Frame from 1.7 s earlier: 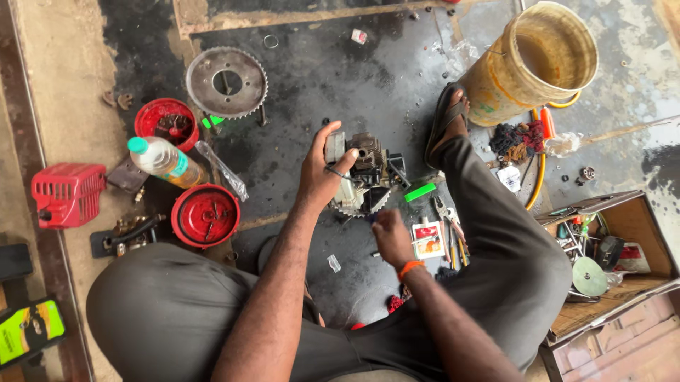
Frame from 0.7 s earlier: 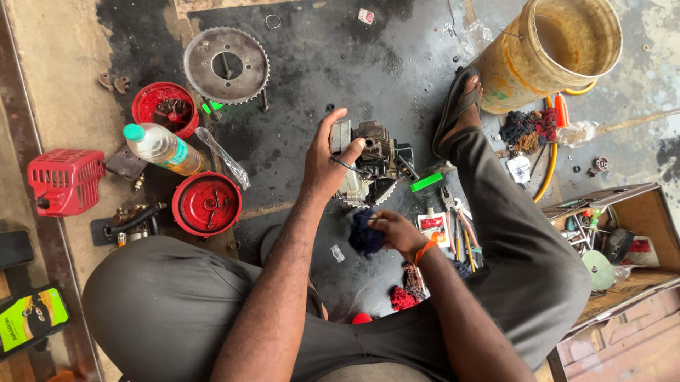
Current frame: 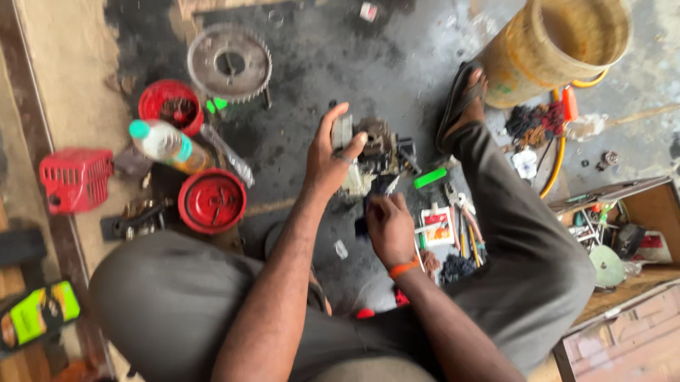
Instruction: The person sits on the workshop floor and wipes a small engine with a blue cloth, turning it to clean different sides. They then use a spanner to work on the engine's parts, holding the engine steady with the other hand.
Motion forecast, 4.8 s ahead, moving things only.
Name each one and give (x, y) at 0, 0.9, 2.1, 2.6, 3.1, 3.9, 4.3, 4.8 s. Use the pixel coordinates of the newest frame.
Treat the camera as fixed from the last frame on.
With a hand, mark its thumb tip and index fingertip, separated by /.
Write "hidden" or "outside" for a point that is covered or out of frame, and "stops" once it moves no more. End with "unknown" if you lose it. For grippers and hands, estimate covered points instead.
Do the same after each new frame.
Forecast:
small engine: (364, 157) (351, 156) (346, 152) (345, 155) (352, 157) (351, 156) (356, 172) (351, 177)
dark blue cloth: (371, 210) hidden (359, 201) (423, 171) (389, 151) (393, 157) (397, 145) (364, 127)
left hand: (363, 135)/(345, 104) (324, 120)/(307, 124) (346, 126)/(314, 115) (345, 131)/(332, 114) (359, 140)/(346, 116) (357, 138)/(340, 112) (368, 161)/(347, 121) (363, 165)/(342, 129)
right hand: (372, 210)/(373, 202) (382, 210)/(385, 210) (361, 199)/(364, 188) (423, 174)/(424, 162) (387, 177)/(388, 158) (395, 163)/(399, 155) (392, 162)/(389, 155) (389, 154)/(370, 135)

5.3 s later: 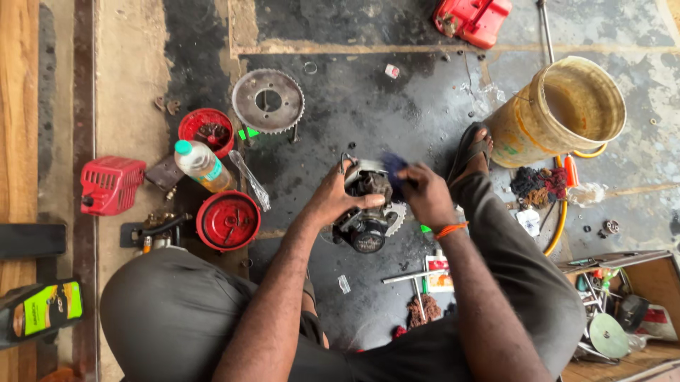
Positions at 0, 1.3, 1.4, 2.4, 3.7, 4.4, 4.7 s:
small engine: (364, 207) (384, 203) (387, 205) (373, 198) (361, 240) (373, 194) (373, 195)
dark blue cloth: (394, 172) (427, 267) (427, 267) hidden (491, 254) (441, 239) hidden
left hand: (380, 201)/(356, 160) (364, 169)/(372, 169) (371, 172)/(381, 174) (331, 213)/(319, 188) (458, 236)/(482, 220) (393, 222)/(387, 218) (397, 228)/(395, 226)
right hand: (405, 188)/(403, 178) (431, 209)/(424, 219) (418, 217)/(410, 209) (381, 218)/(411, 196) (486, 207)/(491, 204) (432, 236)/(432, 230) (392, 287)/(395, 281)

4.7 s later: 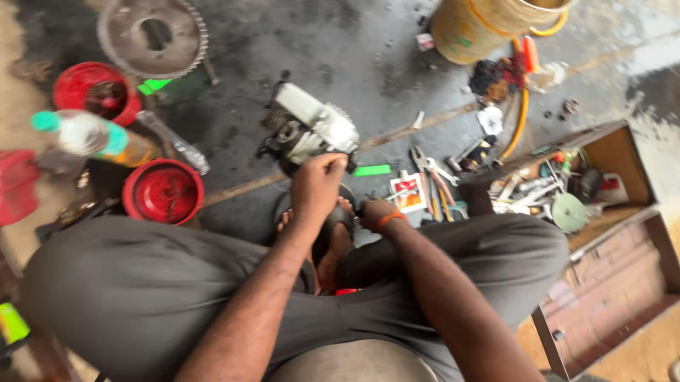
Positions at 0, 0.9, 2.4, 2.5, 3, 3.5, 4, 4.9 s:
steel ring spanner: hidden hidden hidden hidden (504, 204) (412, 198) (381, 183) (384, 180)
left hand: (344, 163)/(342, 160) (344, 165)/(340, 161) (204, 163)/(206, 149) (237, 197)/(246, 186) (331, 207)/(325, 197) (327, 210)/(322, 204) (332, 213)/(323, 207) (328, 183)/(359, 195)
right hand: (359, 222)/(361, 215) (618, 213)/(607, 205) (474, 253)/(456, 252) (535, 246)/(507, 236) (543, 201)/(505, 190) (414, 196)/(372, 188) (386, 202)/(373, 176) (378, 193)/(374, 180)

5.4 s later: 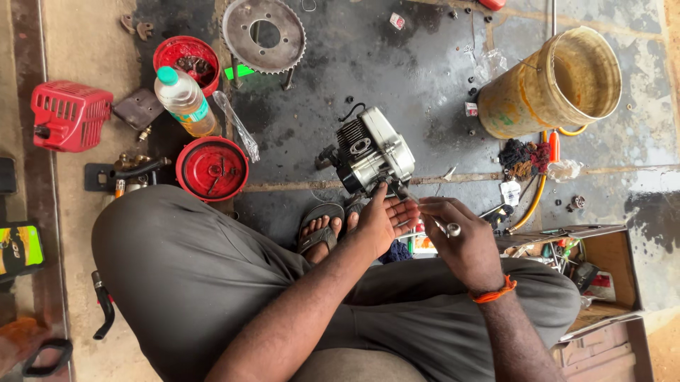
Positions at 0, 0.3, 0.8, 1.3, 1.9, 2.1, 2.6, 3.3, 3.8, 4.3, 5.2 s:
steel ring spanner: (428, 213) (412, 208) (390, 210) (416, 203) (438, 197) (417, 210) (440, 177) (404, 247) (401, 237) (407, 211) (480, 220)
left hand: (382, 184)/(407, 201) (385, 181)/(409, 201) (388, 180)/(413, 199) (389, 181)/(406, 201) (380, 183)/(403, 201) (379, 184)/(406, 199) (379, 183)/(406, 203) (402, 192)/(396, 192) (401, 194)/(393, 192) (403, 195)/(400, 191) (384, 196)/(388, 216)
right hand: (427, 222)/(424, 207) (413, 221)/(410, 206) (382, 229)/(389, 213) (423, 207)/(419, 197) (445, 184)/(433, 191) (407, 215)/(408, 207) (459, 143)/(442, 170) (415, 197)/(403, 207) (413, 199)/(401, 209) (400, 207)/(402, 204) (515, 193)/(493, 202)

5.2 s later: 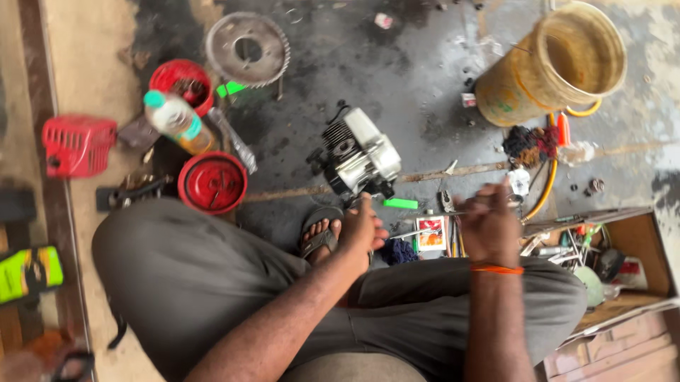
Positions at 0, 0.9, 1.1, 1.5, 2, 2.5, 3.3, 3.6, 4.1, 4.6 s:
steel ring spanner: (467, 212) (396, 202) (389, 202) (377, 196) (403, 180) (389, 196) (398, 192) (393, 184) (380, 203) (359, 196)
left hand: (371, 196)/(379, 215) (364, 181)/(398, 206) (375, 179)/(399, 204) (386, 185)/(396, 199) (386, 187)/(395, 203) (384, 185)/(394, 203) (388, 186)/(392, 204) (386, 185)/(392, 204) (383, 184)/(394, 201) (380, 182)/(396, 199)
right hand: (500, 181)/(479, 192) (391, 212)/(396, 199) (382, 212)/(386, 201) (371, 212)/(379, 198) (399, 179)/(400, 178) (378, 209)/(388, 200) (388, 194)/(391, 190) (388, 185)/(398, 181) (369, 211)/(379, 203) (355, 209)/(368, 197)

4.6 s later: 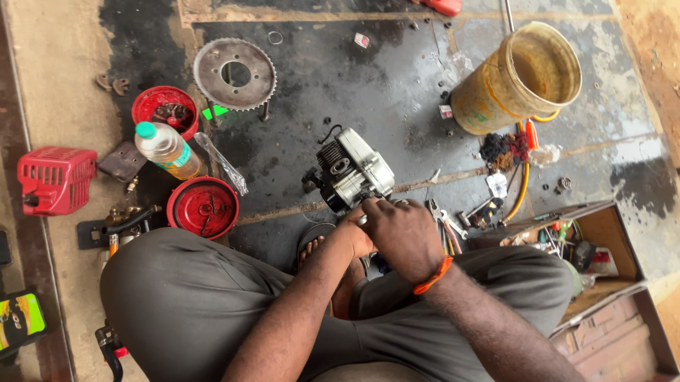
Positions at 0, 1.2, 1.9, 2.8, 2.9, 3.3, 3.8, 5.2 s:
steel ring spanner: (367, 214) (398, 247) (400, 242) (408, 215) (403, 241) (401, 245) (394, 243) (402, 217)
left hand: (377, 197)/(393, 212) (389, 206)/(383, 203) stops
right hand: (364, 228)/(375, 215) (401, 207)/(391, 220) (401, 208)/(393, 218) (401, 215)/(395, 212) (403, 212)/(390, 219) (402, 209)/(394, 215) (402, 208)/(388, 219) (398, 216)/(396, 215)

